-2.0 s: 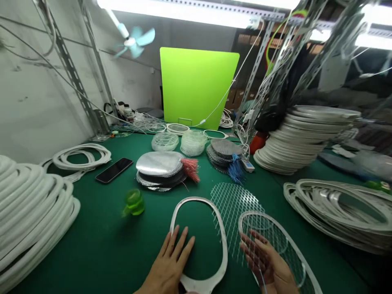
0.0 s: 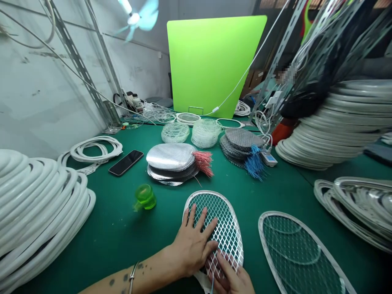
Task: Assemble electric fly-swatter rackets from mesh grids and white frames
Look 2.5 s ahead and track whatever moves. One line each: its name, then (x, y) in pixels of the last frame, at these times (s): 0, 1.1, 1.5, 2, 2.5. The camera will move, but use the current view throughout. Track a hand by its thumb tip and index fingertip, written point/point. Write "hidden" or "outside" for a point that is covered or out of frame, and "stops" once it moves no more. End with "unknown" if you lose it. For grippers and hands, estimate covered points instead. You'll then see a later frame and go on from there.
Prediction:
left hand: (217, 242)/(219, 217) (202, 235)/(207, 213) outside outside outside
right hand: (215, 249)/(218, 250) (208, 265)/(202, 227) (209, 264)/(200, 231) (217, 255)/(210, 223) (214, 278)/(207, 228)

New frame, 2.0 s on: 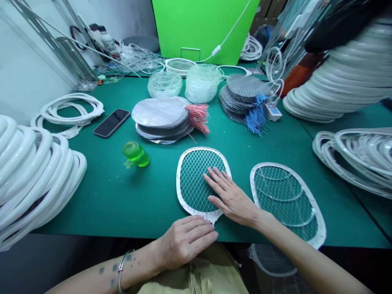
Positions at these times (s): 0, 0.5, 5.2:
left hand: (208, 241)/(222, 236) (211, 244)/(220, 239) (200, 146)/(201, 147)
right hand: (209, 199)/(204, 175) (206, 214)/(201, 179) (205, 193)/(201, 195)

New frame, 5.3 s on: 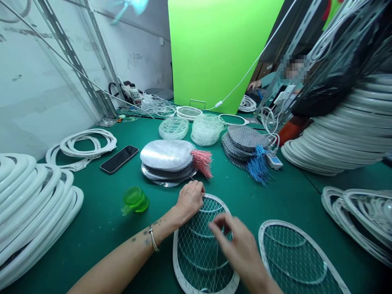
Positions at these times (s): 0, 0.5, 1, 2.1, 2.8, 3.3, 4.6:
translucent ribbed plastic spacer grid: (206, 240) (206, 238) (208, 239) (208, 249) (205, 251) stops
left hand: (201, 192)/(203, 194) (199, 192)/(202, 194) (206, 223)/(206, 221) outside (189, 274)/(200, 249) (187, 172)/(186, 160) (170, 152)/(165, 145)
right hand: (210, 223)/(213, 226) (210, 195)/(216, 197) (231, 233)/(232, 233) outside (210, 289)/(217, 260) (238, 252)/(233, 223) (187, 146)/(191, 144)

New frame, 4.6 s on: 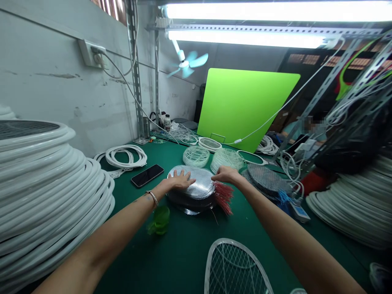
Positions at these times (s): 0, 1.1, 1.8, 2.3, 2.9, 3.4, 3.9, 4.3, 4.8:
fine silver mesh with red wire: (192, 181) outside outside outside outside outside outside outside outside
left hand: (196, 180)/(190, 171) outside outside (247, 281)/(241, 250) (252, 287)/(239, 250) (251, 289)/(241, 251) (241, 288)/(240, 251) outside outside
right hand: (212, 177)/(215, 176) outside outside outside outside outside outside/(229, 281) outside/(218, 288) unknown

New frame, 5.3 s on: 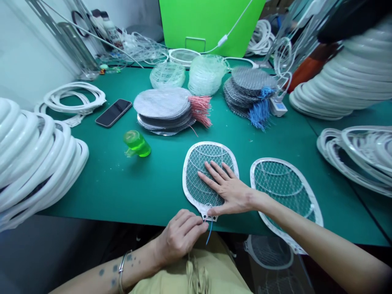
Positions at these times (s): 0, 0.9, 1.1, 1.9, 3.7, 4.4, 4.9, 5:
white racket frame with fitted mesh: (286, 197) (286, 197) (286, 197) (286, 197) (220, 182) (211, 176) stops
left hand: (203, 228)/(208, 226) (207, 232)/(210, 228) (209, 229)/(212, 229) (207, 220)/(217, 209) (202, 158)/(198, 158) (188, 160)/(187, 160) (186, 162)/(186, 163) (187, 162)/(186, 165)

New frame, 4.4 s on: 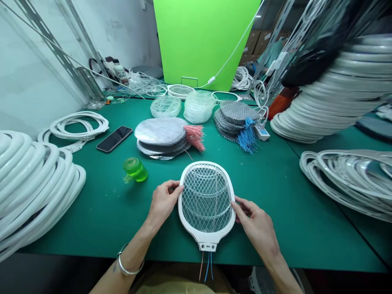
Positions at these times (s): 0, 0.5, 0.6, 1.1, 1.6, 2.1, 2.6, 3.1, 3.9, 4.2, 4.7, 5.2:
white racket frame with fitted mesh: (206, 200) (206, 200) (207, 200) (207, 200) (207, 199) (206, 198) (203, 200) (205, 203) (207, 201) (208, 199) (208, 201) (216, 207)
small green glue bottle: (135, 171) (135, 171) (135, 171) (135, 171) (135, 171) (135, 171) (135, 171) (179, 224) (182, 172) (195, 155) (227, 160) (222, 185)
left hand: (184, 185)/(183, 184) (182, 186)/(182, 187) (183, 187)/(182, 189) (180, 189)/(179, 195) (181, 189)/(177, 189) (192, 228)/(189, 179) (190, 221)/(185, 175) (191, 234)/(186, 201) (192, 176)/(183, 158) (206, 162)/(198, 146) (238, 170)/(234, 151) (237, 193)/(229, 167)
right hand: (233, 201)/(231, 198) (233, 203)/(233, 205) (234, 204)/(234, 208) (235, 207)/(233, 210) (233, 206)/(239, 200) (214, 234)/(229, 191) (211, 237)/(228, 192) (211, 236)/(227, 191) (211, 240)/(226, 192) (211, 240)/(226, 192) (211, 239)/(225, 193) (236, 201)/(226, 185)

